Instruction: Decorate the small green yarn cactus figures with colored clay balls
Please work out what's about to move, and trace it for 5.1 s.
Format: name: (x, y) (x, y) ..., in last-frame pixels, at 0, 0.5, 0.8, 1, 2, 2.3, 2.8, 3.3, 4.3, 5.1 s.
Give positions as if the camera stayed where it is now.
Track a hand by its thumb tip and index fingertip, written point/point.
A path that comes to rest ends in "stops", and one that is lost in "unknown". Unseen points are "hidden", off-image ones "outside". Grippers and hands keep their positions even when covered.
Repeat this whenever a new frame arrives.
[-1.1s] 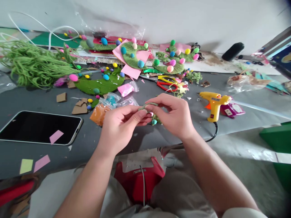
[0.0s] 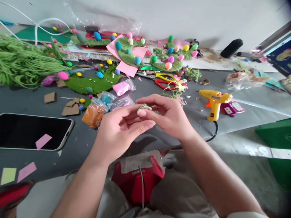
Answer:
left hand: (154, 122)/(149, 107) (156, 124)/(150, 108) (149, 117)/(147, 114) (152, 118)/(148, 112) (149, 118)/(148, 115) (154, 123)/(151, 108) (154, 123)/(152, 109) (141, 109)/(143, 113) (151, 117)/(150, 115) (156, 127)/(150, 109)
right hand: (138, 116)/(137, 102) (147, 106)/(144, 94) (139, 114)/(139, 109) (154, 96)/(150, 97) (153, 99)/(151, 102) (140, 109)/(137, 100) (148, 102)/(144, 91) (140, 119)/(134, 115) (152, 96)/(151, 98) (138, 115)/(137, 100)

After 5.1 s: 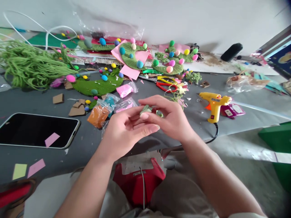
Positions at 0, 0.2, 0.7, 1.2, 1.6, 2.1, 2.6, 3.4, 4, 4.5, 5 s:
small lump of grey-green clay: (145, 110) (145, 110) (148, 106) (169, 93) (151, 106) (146, 109) (148, 105) (145, 110) (144, 108) (150, 106) (147, 108)
left hand: (158, 127)/(152, 110) (152, 115)/(152, 114) (134, 108)/(150, 101) (115, 94)/(156, 102) (149, 112)/(154, 109) (145, 115)/(148, 112) (143, 110)/(142, 112) (142, 108)/(143, 111) (146, 111)/(149, 111) (153, 119)/(156, 112) (146, 114)/(151, 114)
right hand: (141, 116)/(140, 101) (145, 106)/(144, 107) (141, 114)/(141, 94) (172, 90)/(156, 84) (144, 109)/(142, 101) (153, 103)/(140, 109) (152, 99)/(152, 102) (145, 113)/(142, 106) (143, 112)/(136, 106) (154, 99)/(150, 96) (152, 102)/(151, 102)

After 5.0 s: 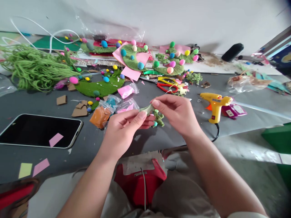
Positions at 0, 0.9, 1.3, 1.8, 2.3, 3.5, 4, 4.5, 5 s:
left hand: (147, 115)/(151, 115) (146, 112)/(153, 118) (148, 114)/(151, 116) (158, 119)/(164, 121) (153, 117)/(153, 118) (158, 123)/(158, 119) (148, 114)/(153, 115) (159, 127)/(160, 120) (148, 114)/(150, 113)
right hand: (153, 103)/(152, 103) (157, 100)/(155, 97) (145, 116)/(142, 111) (147, 110)/(146, 108) (150, 114)/(148, 113) (155, 103)/(154, 99) (147, 114)/(145, 99) (151, 106)/(149, 101) (142, 128)/(140, 108)

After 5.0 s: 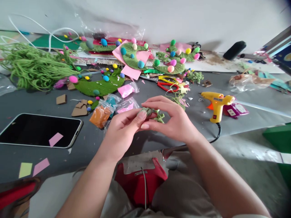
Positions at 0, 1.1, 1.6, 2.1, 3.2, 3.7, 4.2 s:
small lump of grey-green clay: (146, 111) (147, 112) (149, 110) (152, 115) (153, 111) (151, 114) (146, 111)
left hand: (148, 114)/(150, 113) (148, 112)/(154, 114) (157, 125)/(158, 114) (152, 116)/(154, 120) (159, 125)/(162, 117) (150, 114)/(154, 117) (151, 115)/(157, 115)
right hand: (143, 128)/(141, 107) (146, 114)/(139, 111) (151, 105)/(151, 99) (152, 116)/(148, 116) (154, 109)/(152, 105) (152, 116)/(147, 114) (147, 115)/(142, 105)

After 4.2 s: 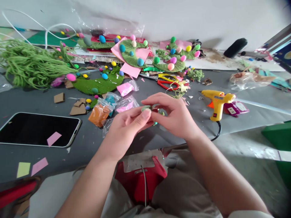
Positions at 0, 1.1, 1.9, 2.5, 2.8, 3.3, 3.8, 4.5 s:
small lump of grey-green clay: (146, 109) (146, 114) (149, 112) (152, 107) (146, 111) (160, 95) (149, 111) (190, 95)
left hand: (151, 113)/(157, 114) (147, 111)/(150, 114) (141, 107)/(155, 113) (150, 114)/(155, 116) (141, 105)/(150, 109) (128, 99)/(157, 108) (120, 96)/(154, 105) unknown
right hand: (147, 113)/(142, 103) (146, 119)/(140, 116) (148, 110)/(146, 100) (155, 105)/(153, 104) (150, 113)/(143, 107) (162, 92)/(155, 103) (151, 113)/(146, 109) (186, 107)/(174, 97)

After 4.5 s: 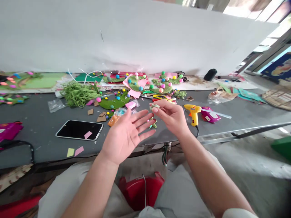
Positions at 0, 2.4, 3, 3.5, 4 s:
small lump of grey-green clay: (154, 106) hidden hidden (137, 122) (140, 117)
left hand: (131, 107)/(148, 110) (119, 104)/(133, 98) (118, 106)/(133, 100) (129, 111)/(139, 105) (133, 106)/(143, 107)
right hand: (152, 110)/(149, 107) (123, 123)/(119, 105) (125, 125)/(121, 106) (149, 99)/(133, 96) (142, 120)/(139, 118)

